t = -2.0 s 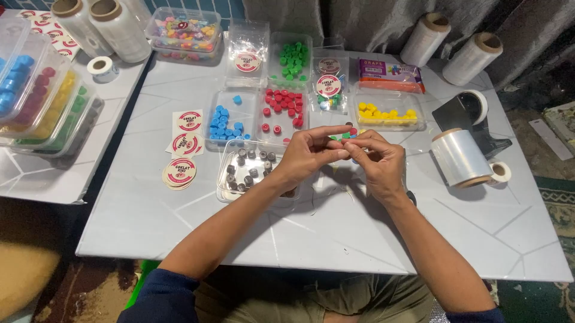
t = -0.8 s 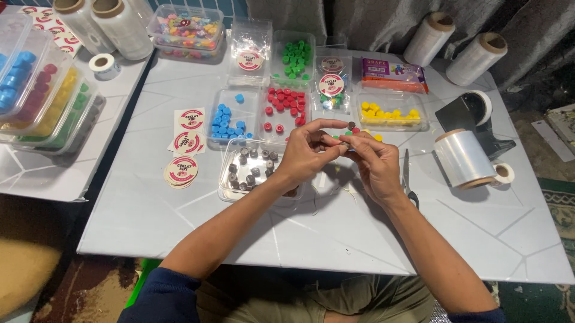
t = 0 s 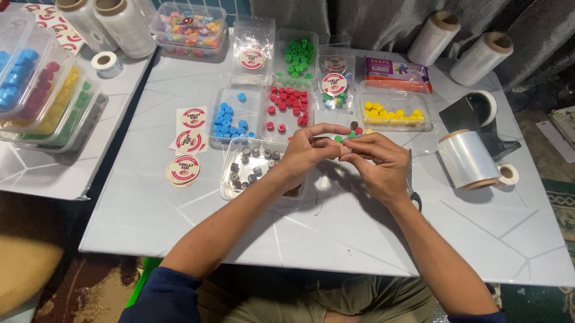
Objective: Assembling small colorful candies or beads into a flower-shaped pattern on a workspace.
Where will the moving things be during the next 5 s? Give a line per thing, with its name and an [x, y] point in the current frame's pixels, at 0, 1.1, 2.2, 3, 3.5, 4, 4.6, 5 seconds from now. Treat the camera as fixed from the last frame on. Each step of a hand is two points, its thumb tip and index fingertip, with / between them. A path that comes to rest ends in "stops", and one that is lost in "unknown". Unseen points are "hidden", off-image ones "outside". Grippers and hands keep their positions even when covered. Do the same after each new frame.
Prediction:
dark brown candy: [344, 149] [345, 148] [348, 143] [349, 145] [349, 149] [390, 133] [382, 145] hidden
left hand: [343, 151]/[347, 131] [344, 148]/[346, 129] [350, 138]/[352, 133] [347, 147]/[337, 124] [348, 152]/[338, 132] [347, 139]/[340, 128] stops
right hand: [341, 154]/[347, 139] [341, 151]/[346, 143] [348, 143]/[351, 138] [343, 147]/[349, 139] [342, 157]/[345, 143] [387, 133]/[389, 120] [386, 146]/[383, 140] [369, 146]/[362, 139]

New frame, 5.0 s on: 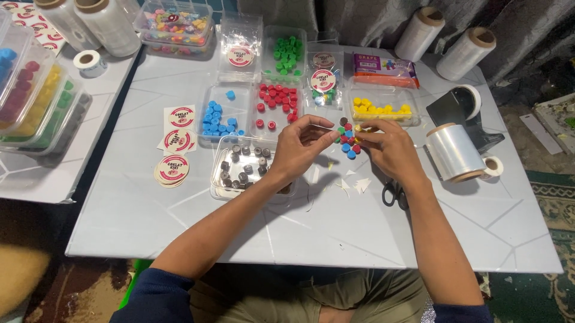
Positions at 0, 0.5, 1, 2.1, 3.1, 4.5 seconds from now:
dark brown candy: [343, 121] [343, 121] [342, 125] [328, 138] [334, 145] [338, 147]
left hand: [338, 134]/[332, 125] [337, 132]/[333, 125] [338, 131]/[333, 126] [334, 128]/[333, 123] [340, 148]/[339, 125] [340, 150]/[339, 126]
right hand: [361, 141]/[354, 135] [355, 129]/[355, 123] [345, 121]/[345, 119] [326, 140]/[333, 125] [326, 143]/[333, 136] [329, 142]/[331, 135]

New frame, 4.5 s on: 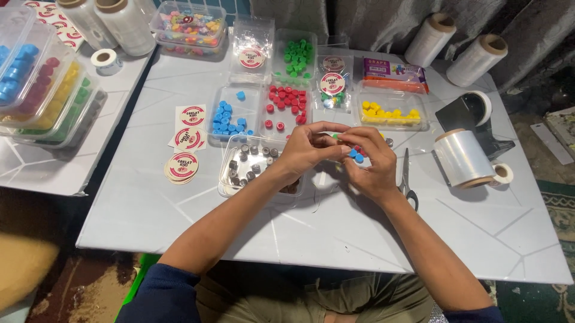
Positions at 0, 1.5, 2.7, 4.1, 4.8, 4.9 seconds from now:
right hand: [337, 144]/[339, 137] [340, 148]/[343, 142] [340, 149]/[344, 141] [346, 143]/[341, 133] stops

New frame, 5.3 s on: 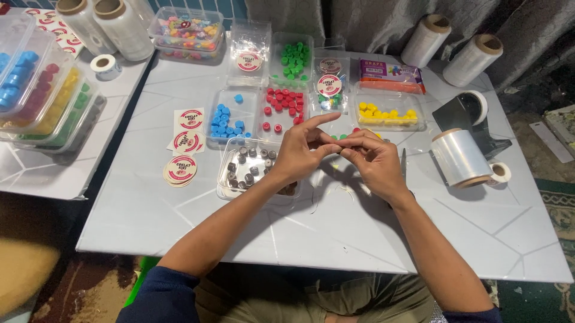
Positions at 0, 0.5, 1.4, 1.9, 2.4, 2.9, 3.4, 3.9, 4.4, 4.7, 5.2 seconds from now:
dark brown candy: [341, 147] [342, 146] [388, 136] stops
red candy: [356, 131] [356, 131] [356, 131] [356, 131] [353, 132] [337, 139] hidden hidden hidden hidden hidden
left hand: [340, 148]/[340, 113] [340, 146]/[339, 121] [340, 143]/[338, 123] [335, 143]/[339, 125] [336, 144]/[340, 127] [339, 143]/[337, 125] [340, 152]/[342, 131] stops
right hand: [338, 150]/[337, 142] [340, 145]/[344, 138] [392, 136]/[389, 131] [382, 128]/[377, 126] [358, 131]/[353, 129] [338, 140]/[340, 137] [333, 144]/[335, 141] [328, 148]/[332, 144] stops

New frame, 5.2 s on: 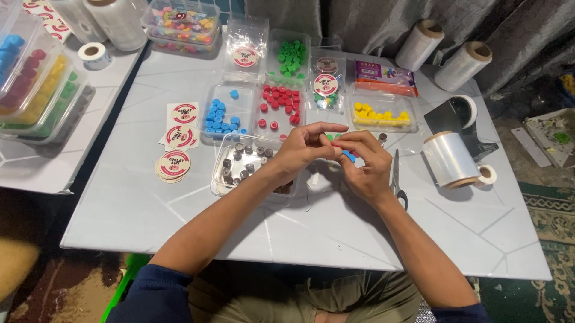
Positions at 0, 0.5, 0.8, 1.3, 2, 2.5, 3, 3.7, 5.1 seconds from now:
left hand: [341, 155]/[345, 129] [342, 151]/[346, 127] [340, 147]/[340, 126] [343, 137]/[343, 133] [338, 149]/[333, 116] [342, 155]/[339, 117] [337, 154]/[343, 114] [347, 155]/[355, 122] [343, 141]/[341, 132]
right hand: [330, 148]/[333, 143] [334, 149]/[337, 140] [339, 146]/[339, 135] [341, 142]/[350, 130] [337, 150]/[342, 138] [343, 144]/[342, 140] [331, 144]/[331, 136] [348, 146]/[346, 140] [337, 145]/[344, 137]

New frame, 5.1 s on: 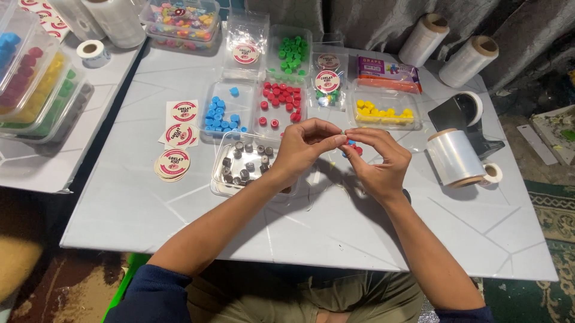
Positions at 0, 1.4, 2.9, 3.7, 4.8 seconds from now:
left hand: [344, 138]/[342, 129] [346, 143]/[350, 139] [342, 134]/[346, 125] [342, 132]/[347, 125] [344, 139]/[342, 130]
right hand: [338, 143]/[345, 134] [340, 145]/[348, 134] [377, 138]/[374, 135] [362, 148]/[362, 141] [339, 145]/[343, 130]

